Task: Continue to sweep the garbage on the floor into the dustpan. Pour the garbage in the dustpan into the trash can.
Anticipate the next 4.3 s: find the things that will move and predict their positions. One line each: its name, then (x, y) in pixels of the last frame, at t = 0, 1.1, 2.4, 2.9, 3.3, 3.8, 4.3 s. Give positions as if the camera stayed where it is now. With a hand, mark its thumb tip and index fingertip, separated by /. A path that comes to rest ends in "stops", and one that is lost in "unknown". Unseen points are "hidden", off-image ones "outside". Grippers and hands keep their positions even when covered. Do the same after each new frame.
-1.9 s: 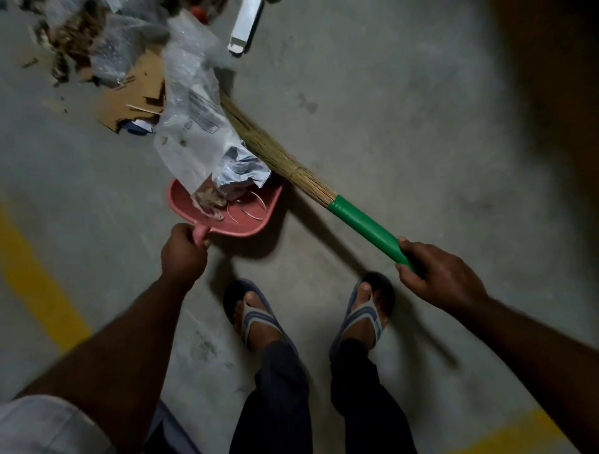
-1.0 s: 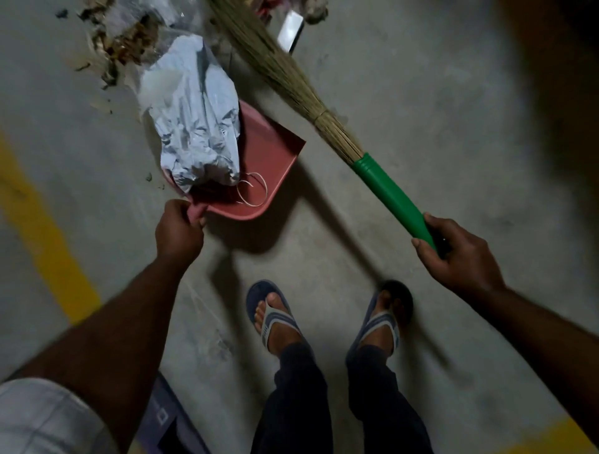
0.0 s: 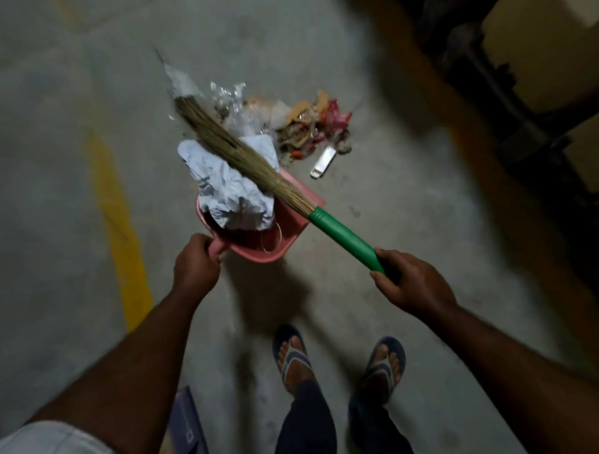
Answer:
pink dustpan: (262, 220) (250, 129) (271, 53) outside hidden hidden hidden
straw broom with green handle: (314, 214) outside outside hidden hidden hidden hidden
crumpled white bag: (229, 185) outside outside hidden hidden hidden hidden
left hand: (221, 253)/(211, 246) (131, 216)/(107, 210) (135, 97)/(132, 79) (382, 206)/(387, 170) unknown
right hand: (374, 277)/(377, 250) outside outside unknown

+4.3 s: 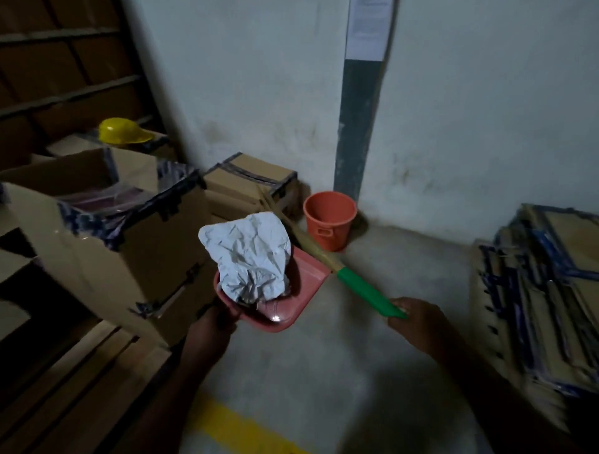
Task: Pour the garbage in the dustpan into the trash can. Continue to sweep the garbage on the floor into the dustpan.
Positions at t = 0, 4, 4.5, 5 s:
pink dustpan: (273, 292) hidden hidden (342, 176)
straw broom with green handle: (341, 271) (375, 178) (377, 168) (368, 161)
crumpled white bag: (250, 256) hidden (352, 161) (352, 161)
right hand: (385, 325)/(390, 306) (396, 181)/(393, 182) (399, 173)/(395, 173) (392, 163)/(385, 163)

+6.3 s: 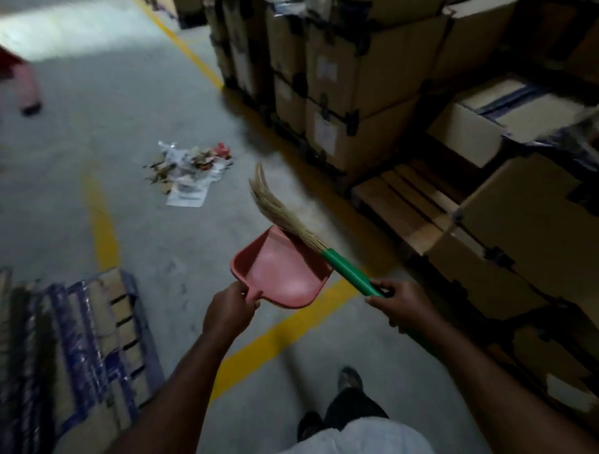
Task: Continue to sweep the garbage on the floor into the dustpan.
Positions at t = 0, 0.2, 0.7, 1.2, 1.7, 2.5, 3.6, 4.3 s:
pink dustpan: (282, 269) (254, 243) (199, 183) (147, 148) (131, 155) (148, 205) (154, 207) (153, 215)
straw broom with green handle: (327, 253) (286, 221) (220, 160) (163, 127) (139, 139) (184, 198) (198, 177) (204, 187)
clear printed plastic bag: (188, 191) (188, 191) (188, 191) (188, 191) (188, 191) (188, 191) (188, 191) (189, 203)
large torn cardboard piece: hidden hidden hidden hidden (143, 157) (143, 157) (143, 157) (145, 173)
bubble wrap piece: hidden hidden hidden hidden (175, 174) (175, 174) (173, 188) (163, 209)
left hand: (260, 300)/(250, 298) (237, 272)/(229, 272) (193, 212)/(187, 211) (138, 173)/(134, 171) (127, 168)/(121, 169) (144, 215)/(139, 215) (147, 217)/(144, 216) (142, 223)/(138, 222)
right hand: (366, 300)/(372, 280) (324, 256)/(328, 242) (259, 176)/(259, 169) (195, 136)/(197, 133) (161, 141)/(165, 142) (193, 204)/(197, 202) (213, 180)/(210, 174) (217, 191)/(218, 187)

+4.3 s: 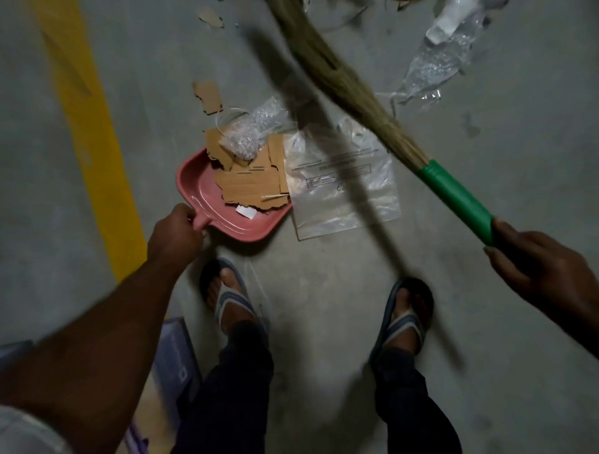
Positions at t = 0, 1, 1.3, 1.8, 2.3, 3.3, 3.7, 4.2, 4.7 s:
pink dustpan: (234, 197) (213, 232) (246, 246) (283, 223) (227, 215) (215, 227) (219, 230) (217, 211) (174, 147)
straw broom with green handle: (426, 168) (438, 231) (397, 258) (365, 238) (400, 171) (362, 192) (300, 253) (323, 183) (473, 95)
clear printed plastic bag: (343, 183) (309, 215) (301, 220) (304, 195) (277, 159) (263, 172) (255, 209) (259, 168) (261, 82)
large torn cardboard piece: (253, 178) (220, 231) (249, 250) (281, 234) (241, 228) (226, 238) (217, 243) (215, 224) (176, 180)
bubble wrap piece: (253, 129) (209, 170) (239, 185) (254, 170) (195, 162) (195, 182) (200, 186) (194, 163) (167, 98)
left hand: (204, 231)/(193, 221) (182, 279)/(171, 271) (213, 285)/(204, 279) (267, 265)/(256, 252) (202, 276)/(187, 267) (186, 278)/(180, 270) (202, 274)/(192, 265) (200, 264)/(187, 254) (141, 251)/(117, 233)
right hand: (491, 251)/(496, 222) (488, 328)/(499, 294) (445, 353)/(448, 314) (411, 328)/(413, 297) (438, 265)/(452, 237) (406, 273)/(415, 245) (353, 323)/(354, 294) (380, 284)/(390, 249) (543, 282)/(573, 222)

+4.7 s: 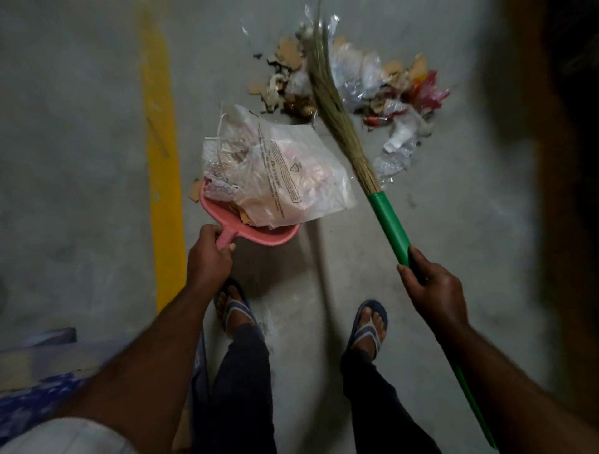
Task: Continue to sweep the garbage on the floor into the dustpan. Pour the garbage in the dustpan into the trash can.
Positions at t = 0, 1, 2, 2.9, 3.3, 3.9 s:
straw broom with green handle: (375, 195) outside hidden hidden hidden hidden
left hand: (233, 244)/(222, 235) (217, 48)/outside unknown
right hand: (401, 269)/(414, 246) outside unknown

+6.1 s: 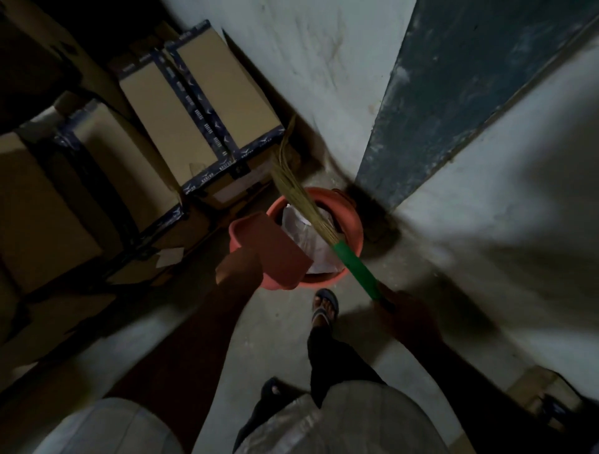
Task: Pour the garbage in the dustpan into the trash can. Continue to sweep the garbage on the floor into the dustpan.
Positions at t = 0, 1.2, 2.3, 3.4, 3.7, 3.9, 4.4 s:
pink dustpan: (270, 251) outside outside outside outside outside outside
straw broom with green handle: (339, 245) outside outside outside outside outside outside
left hand: (249, 264)/(249, 263) outside outside outside outside outside outside
right hand: (375, 302)/(380, 280) outside outside outside outside outside outside

